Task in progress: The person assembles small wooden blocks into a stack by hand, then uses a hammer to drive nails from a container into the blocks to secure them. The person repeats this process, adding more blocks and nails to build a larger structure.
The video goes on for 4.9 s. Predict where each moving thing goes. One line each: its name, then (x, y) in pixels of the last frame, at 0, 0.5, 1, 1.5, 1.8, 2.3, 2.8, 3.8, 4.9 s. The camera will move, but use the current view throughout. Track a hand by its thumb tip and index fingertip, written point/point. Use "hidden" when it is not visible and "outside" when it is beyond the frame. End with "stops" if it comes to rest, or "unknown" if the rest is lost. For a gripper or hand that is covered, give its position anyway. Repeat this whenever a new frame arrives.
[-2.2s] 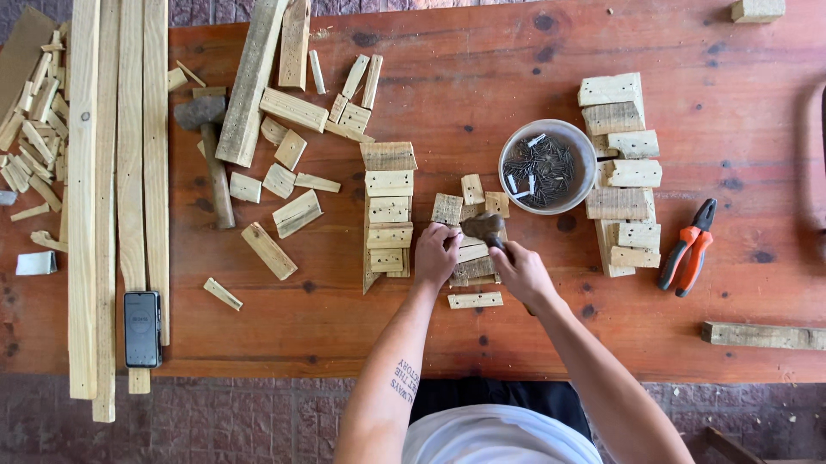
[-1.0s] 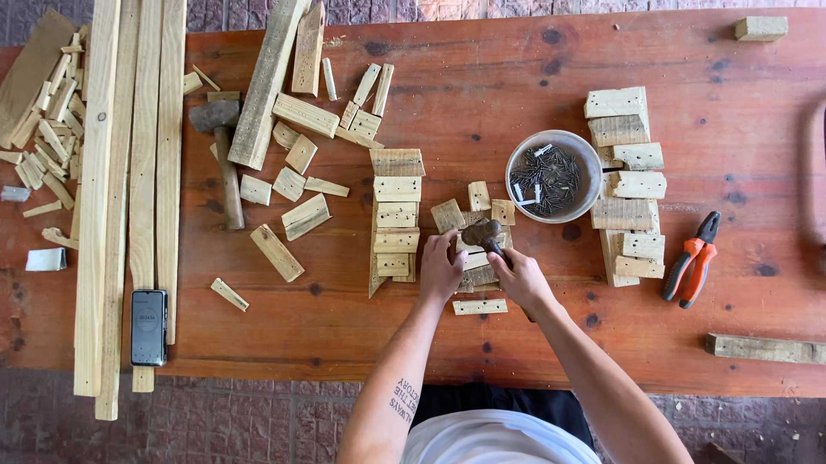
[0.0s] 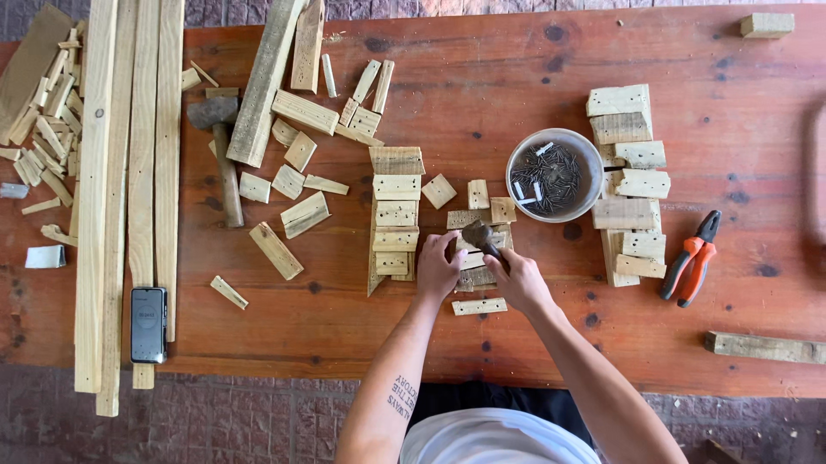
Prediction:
ball-peen hammer with yellow handle: (496, 258) (514, 270) (569, 302) stops
thin wooden slat with holes: (479, 305) (479, 305) (479, 305) (479, 305) (479, 305) (479, 305) (488, 293) stops
left hand: (465, 252)/(458, 235) (465, 253)/(460, 234) (466, 240)/(466, 238) (465, 261)/(458, 250) (482, 283)/(464, 251) (452, 315)/(447, 304) (466, 311)/(461, 293) (468, 303)/(452, 283) (474, 195)/(477, 177)
right hand: (486, 261)/(492, 264) (508, 275)/(510, 272) (563, 313)/(576, 300) (552, 313)/(570, 301) (555, 307)/(564, 302) (504, 318)/(511, 305) (517, 305)/(519, 293) (515, 301)/(527, 282) (529, 255)/(528, 252)

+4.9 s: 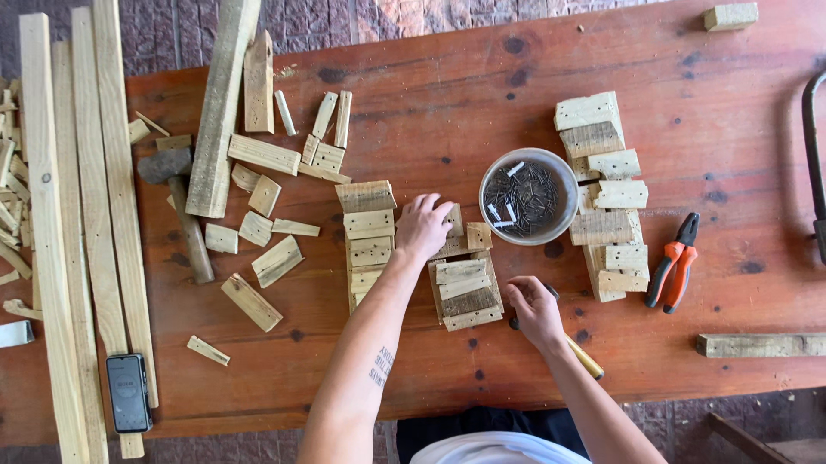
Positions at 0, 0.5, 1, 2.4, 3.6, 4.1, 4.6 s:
small tan wooden block with two holes: (479, 236) (480, 244) (468, 220) stops
small metal nail: hidden hidden hidden hidden (529, 205) (474, 283) (458, 297)
left hand: (449, 225)/(450, 207) (482, 261)/(475, 232) (473, 230)/(463, 202) (535, 216)/(548, 217) (527, 204)/(526, 195) (472, 282)/(469, 274) (467, 295)/(469, 291)
right hand: (511, 288)/(510, 283) (515, 289)/(514, 285) (524, 290)/(522, 287) (553, 323)/(557, 319) stops

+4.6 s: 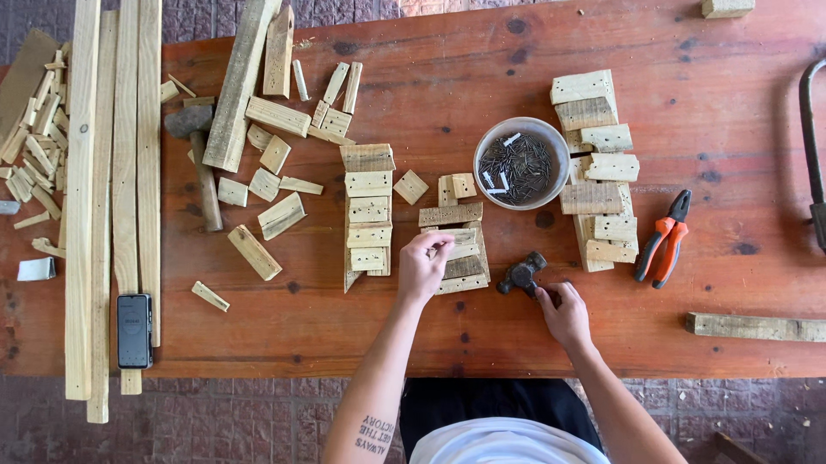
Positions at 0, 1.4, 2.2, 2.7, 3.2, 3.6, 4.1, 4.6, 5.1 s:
ball-peen hammer with yellow handle: (538, 291) (541, 293) (505, 274) (510, 279) (512, 274) (492, 270) (490, 271) (498, 269) (490, 272)
left hand: (454, 242)/(456, 239) (473, 252)/(479, 251) (475, 253)/(473, 243) (468, 252)/(471, 241) (464, 274)/(465, 260) stops
right hand: (536, 290)/(544, 288) (532, 303)/(546, 288) (497, 271)/(497, 283) (503, 275)/(501, 290) (504, 269)/(500, 282) (484, 265)/(486, 274) (485, 270)/(484, 271) (491, 265)/(486, 277) (483, 271)/(483, 275)

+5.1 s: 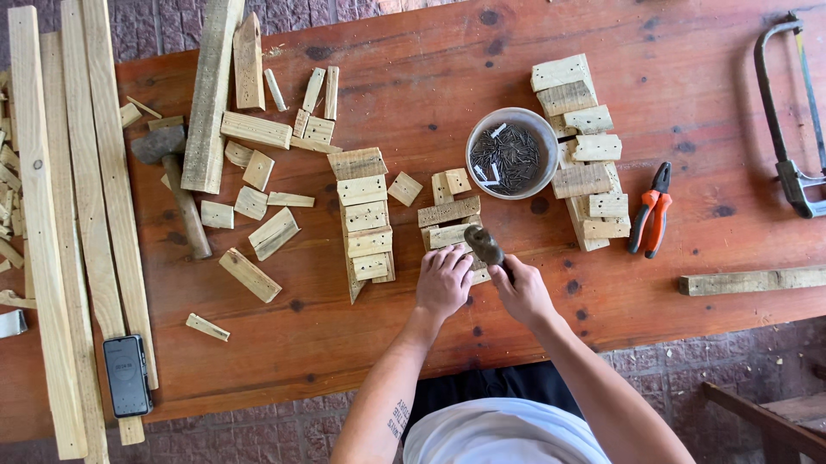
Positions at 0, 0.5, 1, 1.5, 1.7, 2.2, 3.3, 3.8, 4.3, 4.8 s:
ball-peen hammer with yellow handle: (499, 266) (503, 266) (539, 278) (544, 277) stops
left hand: (473, 271)/(471, 258) (471, 270)/(470, 257) (482, 273)/(480, 247) (478, 263)/(482, 245) (489, 240)/(492, 225) (514, 159)/(525, 156) (440, 256)/(442, 254) (440, 257)/(443, 254) (439, 256)/(444, 254) (446, 260)/(450, 258)
right hand: (493, 266)/(493, 270) (494, 267)/(497, 271) (527, 284)/(540, 269) (531, 281)/(547, 266) (531, 282)/(548, 265) (534, 272)/(548, 260) (532, 282)/(548, 265) stops

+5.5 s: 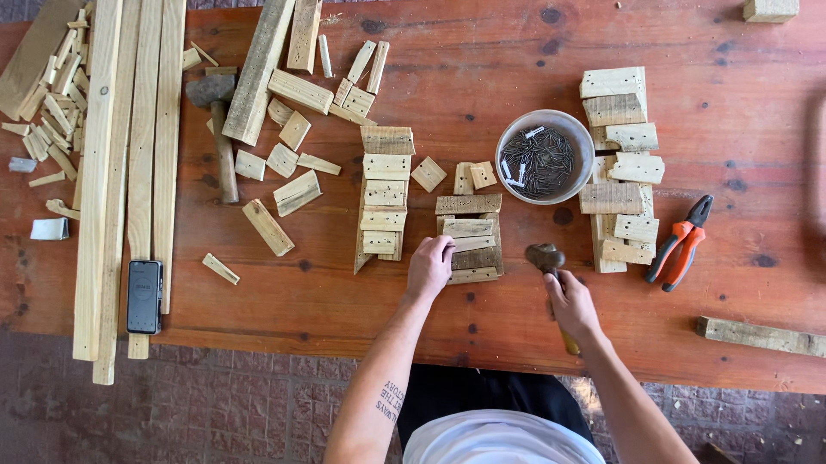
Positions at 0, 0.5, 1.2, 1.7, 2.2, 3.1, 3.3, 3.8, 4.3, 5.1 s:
ball-peen hammer with yellow handle: (554, 282) (483, 267) (486, 264) (492, 267) (488, 268) (475, 263) (480, 265) (480, 267) (550, 279) (555, 280)
left hand: (451, 248)/(453, 245) (452, 249)/(448, 242) (451, 247)/(447, 239) (447, 249)/(443, 236) (459, 287)/(456, 264) (447, 280)/(456, 266) (447, 281)/(456, 266) (446, 283)/(458, 266) (448, 262)/(456, 247) (508, 176)/(509, 171)
right hand: (547, 276)/(545, 280) (478, 257)/(470, 273) (484, 255)/(474, 274) (490, 259)/(478, 271) (486, 258)/(471, 268) (464, 255)/(465, 272) (474, 259)/(470, 280) (470, 264)/(472, 277) (535, 281)/(555, 273) (541, 273)/(560, 263)

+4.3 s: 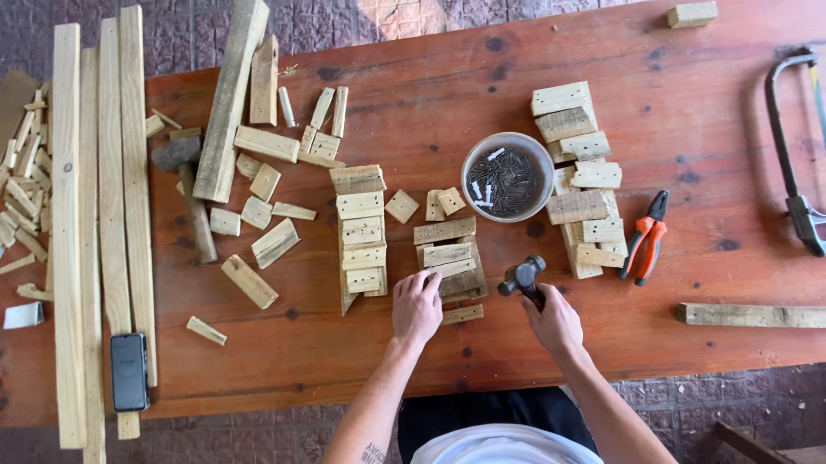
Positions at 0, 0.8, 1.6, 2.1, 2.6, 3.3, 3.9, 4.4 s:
left hand: (434, 293)/(441, 277) (479, 203)/(479, 197) (483, 175)/(484, 173) (504, 182)/(505, 176) (515, 168)/(518, 161) (527, 189)/(532, 175) (520, 187)/(524, 165) (520, 166)/(520, 154)

